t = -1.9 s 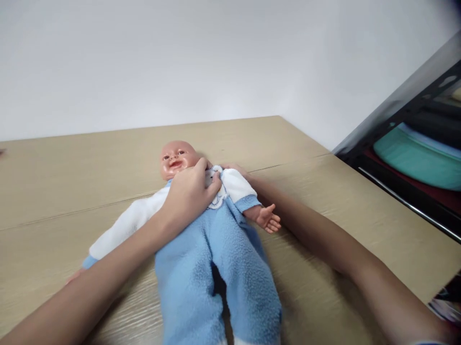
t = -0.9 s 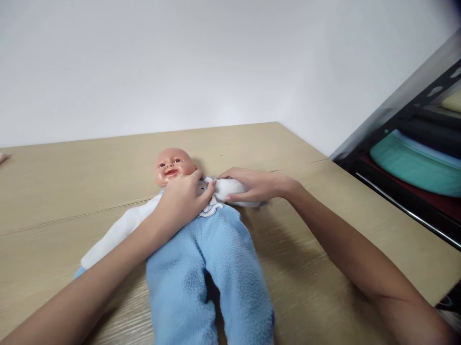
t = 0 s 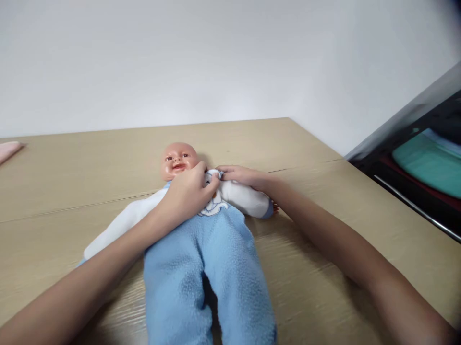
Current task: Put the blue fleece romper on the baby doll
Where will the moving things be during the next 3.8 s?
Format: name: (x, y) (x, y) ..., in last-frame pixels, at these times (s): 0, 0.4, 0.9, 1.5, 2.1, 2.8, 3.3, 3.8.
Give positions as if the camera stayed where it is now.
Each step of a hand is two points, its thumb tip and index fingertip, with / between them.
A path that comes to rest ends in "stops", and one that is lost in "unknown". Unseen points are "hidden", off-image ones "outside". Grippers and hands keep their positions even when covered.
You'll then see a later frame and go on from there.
baby doll: (179, 161) (185, 159) (179, 160) (171, 157) stops
blue and white fleece romper: (200, 237) (201, 235) (197, 233) (191, 229) stops
left hand: (218, 174)/(208, 182) (217, 173)/(206, 180) (208, 172)/(203, 176) (202, 173)/(200, 171) (145, 210)/(147, 206) (136, 221)/(140, 231) (139, 226)/(139, 232) (136, 213)/(139, 203)
right hand: (217, 181)/(210, 178) (216, 177)/(211, 178) (220, 183)/(217, 187) (246, 200)/(244, 187) (213, 200)/(222, 205) (213, 201)/(220, 200) (221, 196)/(225, 202) (241, 211)/(245, 210)

